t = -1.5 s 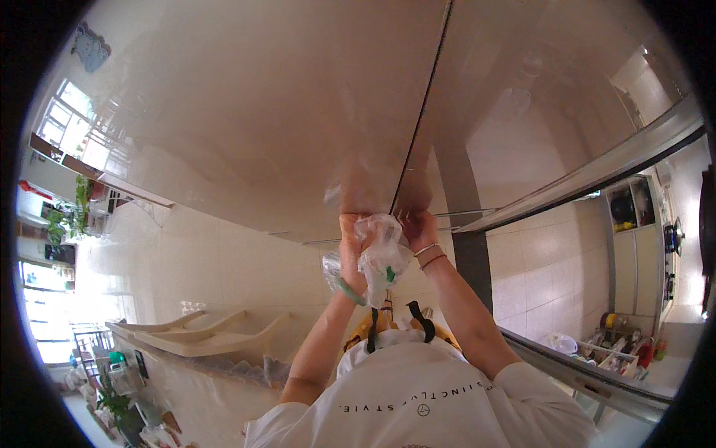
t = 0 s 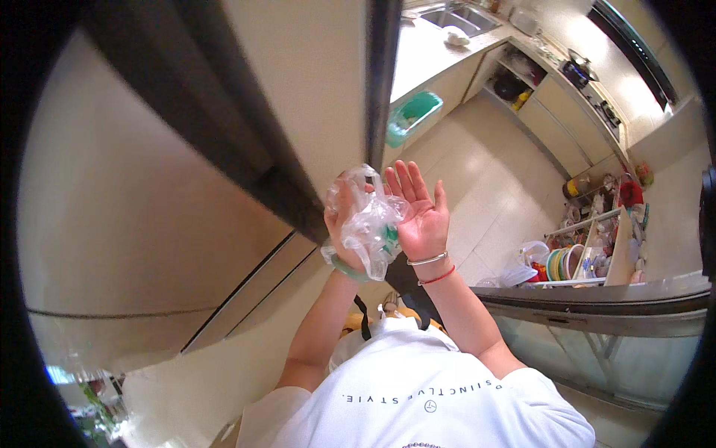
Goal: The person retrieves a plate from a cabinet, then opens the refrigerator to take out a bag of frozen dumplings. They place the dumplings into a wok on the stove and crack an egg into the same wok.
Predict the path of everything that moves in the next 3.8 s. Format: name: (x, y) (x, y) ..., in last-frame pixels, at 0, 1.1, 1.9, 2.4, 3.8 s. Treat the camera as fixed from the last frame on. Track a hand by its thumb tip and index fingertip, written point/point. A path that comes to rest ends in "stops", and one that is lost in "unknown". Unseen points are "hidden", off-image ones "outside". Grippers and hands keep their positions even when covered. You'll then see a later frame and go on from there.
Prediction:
clear plastic bag with green print: (370, 225) (458, 28) (417, 19) (417, 22) (413, 43)
left hand: (327, 202)/(348, 181) (430, 7)/(449, 9) (399, 8)/(406, 10) (401, 13)/(406, 15) (519, 5)/(517, 5)
right hand: (442, 180)/(413, 163) (494, 33)/(475, 17) (429, 12)/(412, 11) (420, 11)/(407, 17) (466, 37)/(465, 36)

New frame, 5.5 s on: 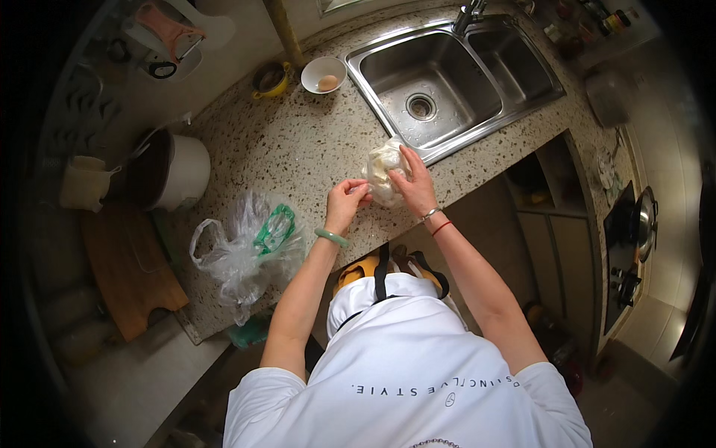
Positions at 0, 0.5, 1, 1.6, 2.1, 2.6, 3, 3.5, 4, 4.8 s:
plastic bag of dumplings: (386, 171) (389, 165) (395, 171) (407, 172) (408, 174) (406, 178) stops
left hand: (365, 185)/(367, 183) (374, 179)/(375, 177) (382, 161)/(384, 158) (404, 176)/(404, 167) (406, 172)/(403, 167) (402, 176)/(401, 171) (406, 173)/(412, 161) (393, 159)/(397, 164) (381, 159)/(393, 154) (375, 171)/(377, 156)
right hand: (391, 173)/(402, 146) (394, 180)/(394, 169) (406, 172)/(406, 169) (431, 166)/(428, 167) (418, 179)/(425, 171) (418, 180)/(423, 171) (426, 177)/(431, 173) (430, 173)/(434, 166) (441, 176)/(433, 178) (440, 178)/(438, 181)

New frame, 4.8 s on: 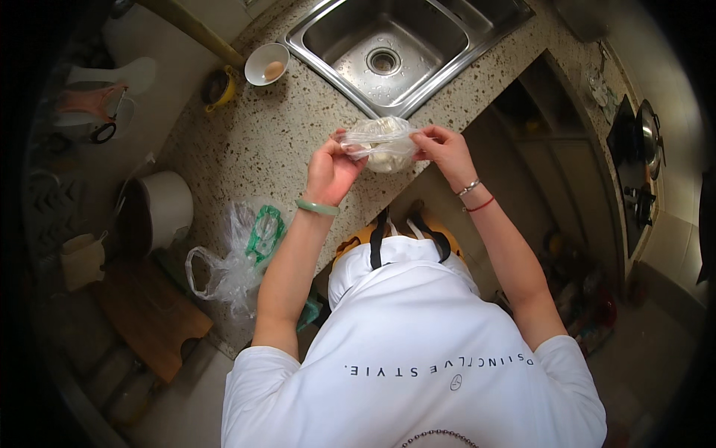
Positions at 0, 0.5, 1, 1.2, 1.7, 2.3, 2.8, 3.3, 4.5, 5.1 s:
plastic bag of dumplings: (384, 144) (386, 150) (398, 160) (397, 157) (394, 154) (395, 153) (394, 155) (389, 152) (505, 121) (611, 144)
left hand: (343, 148)/(342, 131) (370, 154)/(367, 147) (361, 158)/(365, 153) (363, 150)/(363, 145) (371, 157)/(365, 148) (367, 154)/(365, 147) (362, 150)/(361, 146) (358, 145)/(357, 139) (487, 105)/(480, 97) (610, 128)/(603, 124)
right hand: (415, 135)/(415, 138) (412, 119)/(409, 122) (413, 128)/(411, 131) (416, 132)/(411, 132) (426, 129)/(420, 132) (422, 130)/(415, 135) (421, 137)/(428, 145) (410, 135)/(408, 139) (524, 119)/(513, 115) (621, 149)/(613, 145)

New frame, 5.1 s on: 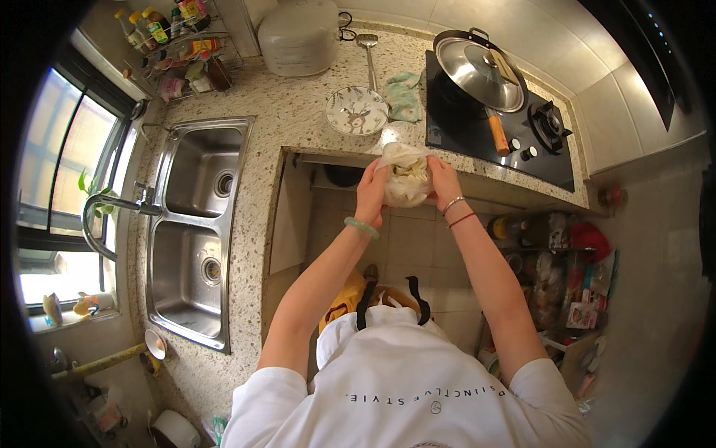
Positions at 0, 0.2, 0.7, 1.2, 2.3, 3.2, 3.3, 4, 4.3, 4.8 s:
plastic bag of dumplings: (405, 176) (410, 153) (403, 133) (400, 124) (393, 112) stops
steel wok lid with handle: (481, 74) (481, 74) (481, 74) (481, 74) (481, 74) (481, 68) (481, 67) (386, 39) (269, 98) (202, 176)
left hand: (384, 166)/(384, 159) (391, 145)/(389, 142) (383, 127)/(382, 125) (387, 114)/(374, 115) (492, 69)/(491, 74) (496, 74)/(501, 72) (497, 73)/(502, 71) (411, 39)/(412, 32) (291, 95)/(287, 86) (210, 175)/(207, 168)
right hand: (431, 155)/(420, 159) (432, 136)/(422, 140) (416, 113)/(412, 120) (410, 104)/(407, 109) (529, 86)/(523, 85) (506, 79)/(500, 75) (506, 79)/(500, 74) (431, 45)/(421, 38) (313, 88)/(302, 84) (221, 164)/(215, 163)

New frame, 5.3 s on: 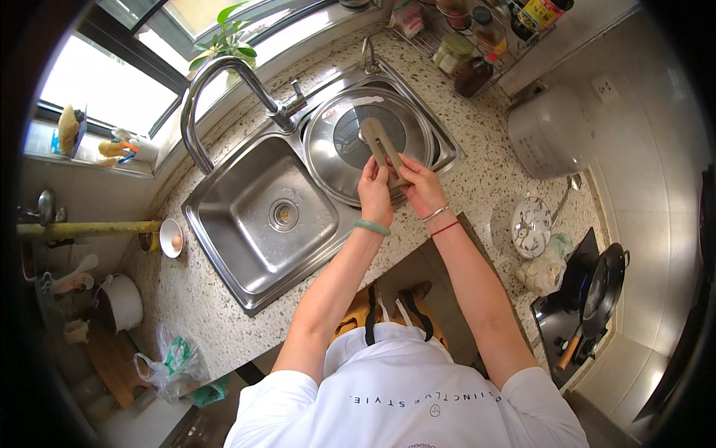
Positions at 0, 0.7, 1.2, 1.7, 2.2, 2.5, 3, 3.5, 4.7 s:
left hand: (384, 167)/(382, 153) (382, 167)/(382, 157) (367, 168)/(354, 154) (550, 264)/(552, 258) (549, 261)/(550, 257) (543, 257)/(549, 252) stops
right hand: (402, 167)/(393, 155) (398, 166)/(391, 157) (409, 167)/(402, 166) (564, 269)/(561, 261) (553, 264)/(551, 263) (548, 266)/(549, 266) stops

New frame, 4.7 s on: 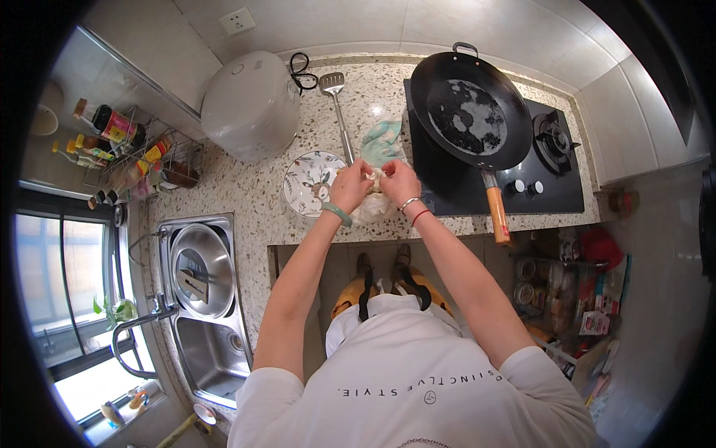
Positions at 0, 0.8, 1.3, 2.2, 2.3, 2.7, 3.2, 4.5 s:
white dumpling: (369, 176) (370, 175) (368, 160) (454, 121) stops
white dumpling: (379, 175) (380, 173) (382, 168) (479, 127) (479, 129) (473, 137) (475, 131) (473, 128)
left hand: (371, 182)/(366, 173) (372, 181)/(368, 171) (370, 162)/(366, 157) (456, 125)/(447, 116) (456, 126)/(449, 117) (452, 128)/(450, 120) (461, 113)/(459, 108) (370, 173)/(372, 168)
right hand: (381, 178)/(386, 171) (379, 178)/(385, 169) (382, 173)/(386, 164) (479, 132)/(483, 128) (482, 134)/(485, 130) (479, 135)/(479, 135) (482, 125)/(483, 122) (383, 185)/(386, 184)

